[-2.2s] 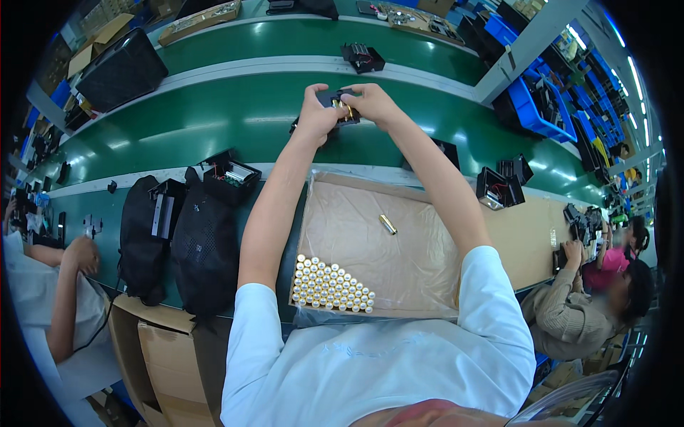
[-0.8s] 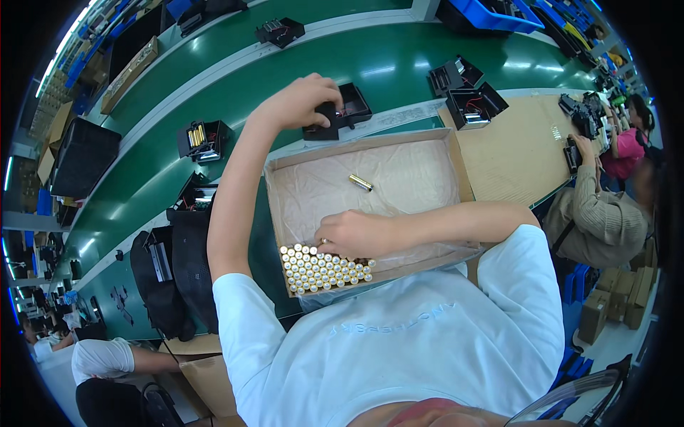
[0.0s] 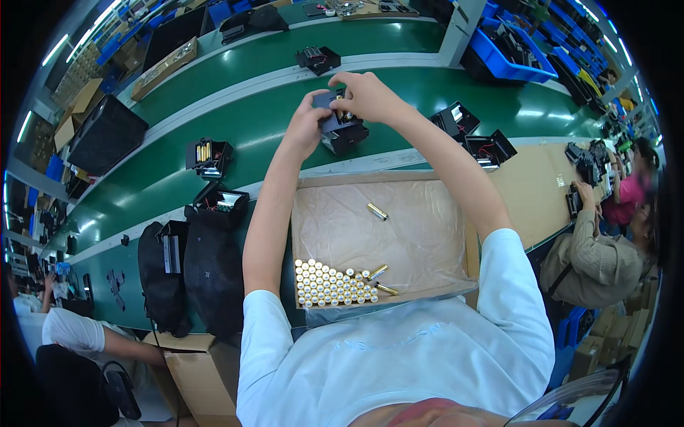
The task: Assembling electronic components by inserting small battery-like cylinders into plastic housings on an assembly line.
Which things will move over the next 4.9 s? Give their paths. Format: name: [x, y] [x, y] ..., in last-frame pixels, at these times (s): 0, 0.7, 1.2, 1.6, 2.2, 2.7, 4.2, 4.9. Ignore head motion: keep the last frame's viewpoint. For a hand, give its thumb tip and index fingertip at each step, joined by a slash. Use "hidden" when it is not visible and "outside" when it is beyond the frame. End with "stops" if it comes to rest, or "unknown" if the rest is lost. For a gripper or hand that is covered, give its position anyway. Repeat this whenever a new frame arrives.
black plastic housing: [342, 123] [320, 125] [312, 124] [307, 125] [291, 121] [280, 123] [152, 186] [152, 186]
black plastic housing: [454, 121] [454, 121] [454, 121] [454, 121] [454, 121] [454, 121] [454, 121] [313, 143]
gold battery: [377, 211] [377, 211] [375, 207] [343, 134] [325, 98] [313, 84] hidden hidden
handful of gold batteries: [345, 110] [335, 113] [331, 111] [324, 113] [314, 104] [309, 105] hidden hidden
left hand: [328, 104]/[325, 94] [324, 100]/[316, 96] [330, 104]/[313, 95] [331, 113]/[311, 98] [326, 116]/[305, 95] [319, 116]/[299, 94] [265, 134]/[279, 108] [317, 112]/[314, 103]
right hand: [335, 100]/[337, 93] [339, 122]/[331, 102] [383, 211]/[380, 199] [358, 138]/[352, 134] [328, 101]/[327, 98] [318, 99]/[313, 90] [335, 181]/[325, 177] [363, 279]/[356, 276]

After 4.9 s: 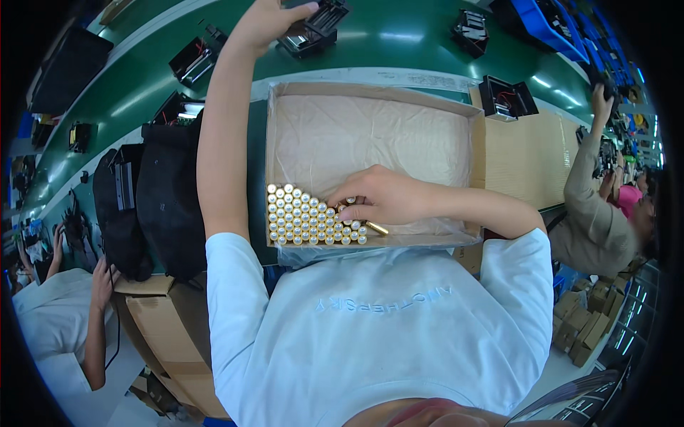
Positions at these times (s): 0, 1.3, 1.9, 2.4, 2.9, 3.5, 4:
black plastic housing: [313, 27] [262, 17] [278, 11] [264, 12] [206, 63] stops
black plastic housing: [470, 32] [470, 32] [470, 32] [470, 32] [336, 14] [304, 52] [282, 73]
handful of gold batteries: [345, 205] [300, 10] [303, 5] [288, 10] hidden hidden hidden
left hand: [315, 13]/[311, 4] outside [311, 14]/outside [294, 16]/outside [276, 3]/outside [318, 6]/outside [317, 48]/[313, 30]
right hand: [348, 216]/[339, 211] [312, 8]/[308, 0] outside [294, 2]/[295, 0] [361, 7]/outside [363, 210]/[348, 194] [359, 228]/[340, 212]

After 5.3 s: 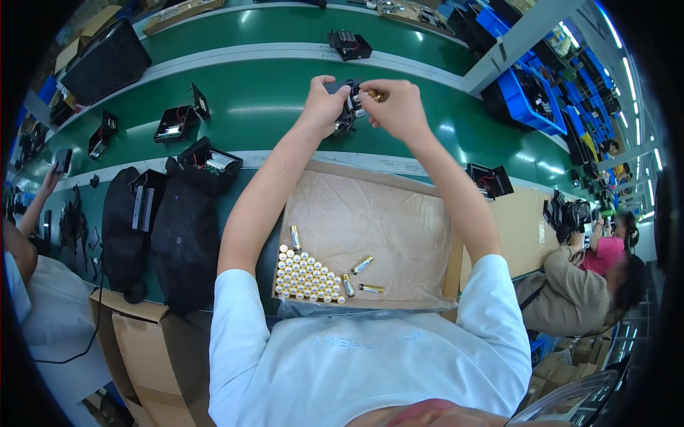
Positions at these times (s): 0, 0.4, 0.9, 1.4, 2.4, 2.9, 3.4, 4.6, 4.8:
black plastic housing: [346, 107] [338, 109] [340, 112] [345, 105] [344, 100] [336, 95] [318, 90] [267, 87] [267, 105]
handful of gold batteries: [371, 96] [346, 101] [362, 104] [363, 97] [362, 94] [352, 86] [326, 79] [268, 81] [267, 83]
gold battery: hidden hidden hidden hidden [342, 138] [342, 138] [342, 138] [342, 138] [277, 111]
left hand: [351, 86]/[342, 82] [342, 87]/[332, 82] [354, 96]/[340, 83] [359, 104]/[340, 80] [351, 100]/[335, 77] [342, 88]/[329, 71] [331, 95]/[311, 66] [267, 88]/[255, 68] [250, 89]/[238, 76]
right hand: [362, 105]/[361, 103] [363, 108]/[355, 93] [367, 105]/[360, 92] [359, 83]/[368, 87] [361, 87]/[369, 94] [349, 87]/[358, 96] [332, 69]/[342, 78] [283, 84]/[293, 95] [278, 117]/[288, 117]

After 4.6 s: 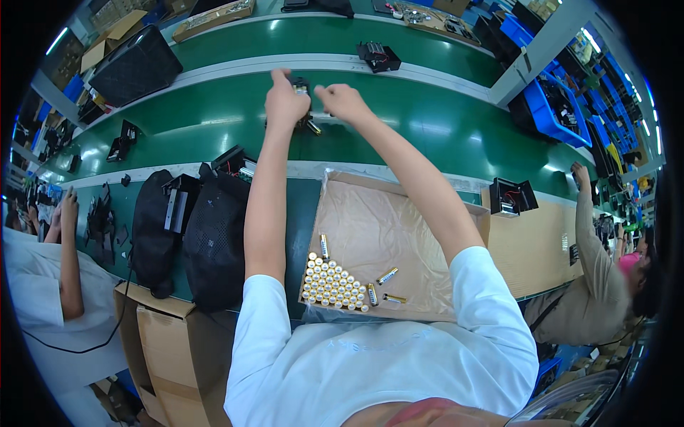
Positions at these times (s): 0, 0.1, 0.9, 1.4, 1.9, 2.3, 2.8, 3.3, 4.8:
black plastic housing: [300, 98] [300, 115] [302, 125] stops
black plastic housing: [512, 196] [512, 196] [512, 196] [512, 196] [512, 196] [512, 196] [512, 196] [506, 198] [397, 101]
handful of gold batteries: [301, 92] [301, 94] [294, 119] [294, 119] [294, 119] [294, 119] hidden hidden hidden
pile of gold batteries: [331, 286] [331, 286] [358, 298] [360, 261] [354, 254] stops
handful of gold batteries: hidden hidden hidden hidden hidden [392, 237] [381, 229] [517, 234] [422, 86]
left hand: [300, 97]/[288, 78] [284, 98]/[271, 84] [383, 252]/[383, 223] [368, 265]/[363, 228] [355, 231]/[353, 198] [401, 172]/[410, 146] [514, 176]/[511, 171] [520, 198]/[517, 188] [389, 80]/[382, 75]
right hand: [316, 94]/[325, 105] [311, 126]/[321, 126] [401, 272]/[393, 258] [418, 294]/[415, 284] [412, 289]/[410, 282] [398, 240]/[385, 232] [379, 242]/[377, 230] [517, 242]/[514, 239] [417, 94]/[418, 105]

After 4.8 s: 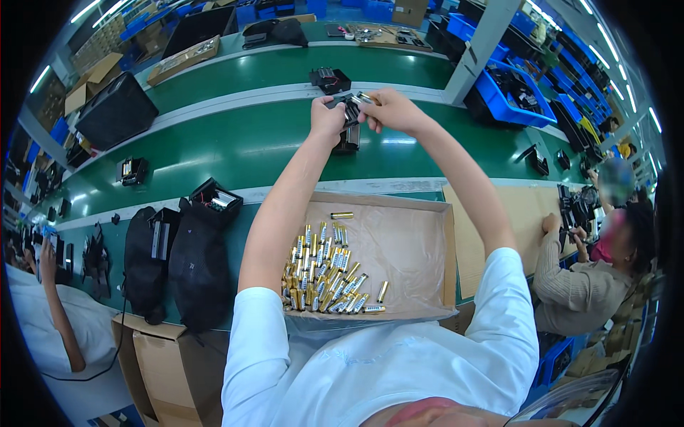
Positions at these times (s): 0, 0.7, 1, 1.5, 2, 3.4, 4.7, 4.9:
black plastic housing: [346, 121] [325, 122] [320, 129] [295, 134] [183, 152] stops
black plastic housing: [217, 200] [217, 200] [217, 200] [217, 200] [223, 201] [219, 158] [308, 136] [306, 138]
handful of gold batteries: [361, 101] [342, 104] [329, 119] [318, 129] [297, 152] [297, 152] hidden hidden
handful of gold batteries: hidden hidden hidden hidden hidden [323, 194] [319, 127] [310, 131]
left hand: [338, 102]/[333, 99] [336, 120]/[320, 106] [336, 134]/[318, 112] [318, 134]/[303, 110] [198, 174]/[193, 173] [223, 159]/[208, 150] [310, 123]/[304, 119] [310, 124]/[302, 119]
right hand: [361, 110]/[363, 121] [343, 108]/[346, 114] [336, 116]/[336, 117] [319, 120]/[314, 118] [327, 169]/[315, 157] [341, 214]/[338, 209] [331, 141]/[334, 142] [331, 141]/[331, 141]

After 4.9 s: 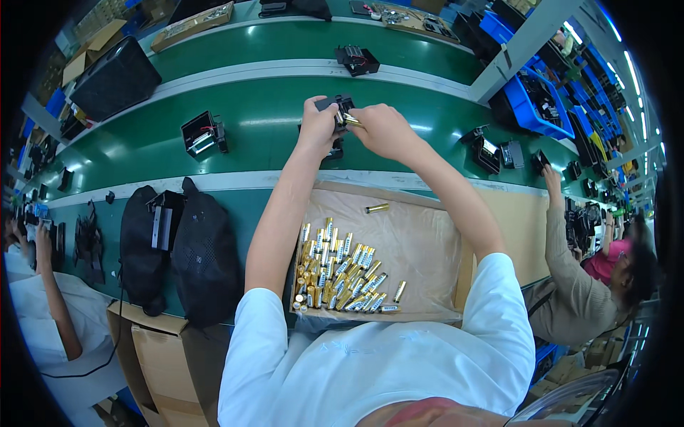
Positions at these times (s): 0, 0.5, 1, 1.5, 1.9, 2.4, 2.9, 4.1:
black plastic housing: [336, 123] [332, 121] [332, 120] [308, 147] [278, 146] stops
black plastic housing: [482, 149] [482, 149] [482, 149] [482, 149] [482, 149] [482, 149] [420, 140] [363, 137]
handful of gold batteries: [348, 118] [347, 110] [341, 116] [313, 127] [286, 138] stops
handful of gold batteries: hidden hidden hidden [369, 208] [398, 273] [387, 306] [385, 305] [357, 115]
left hand: [334, 106]/[323, 99] [344, 112]/[323, 95] [343, 119]/[325, 95] [291, 106]/[276, 88] [319, 111]/[313, 92] [337, 122]/[336, 112] [369, 105]/[377, 91] [345, 98]/[353, 102]
right hand: [357, 127]/[356, 126] [358, 107]/[354, 103] [343, 103]/[341, 102] [382, 209]/[380, 201] [406, 267]/[403, 264] [397, 306]/[396, 298] [395, 306]/[397, 303] [371, 105]/[362, 101]

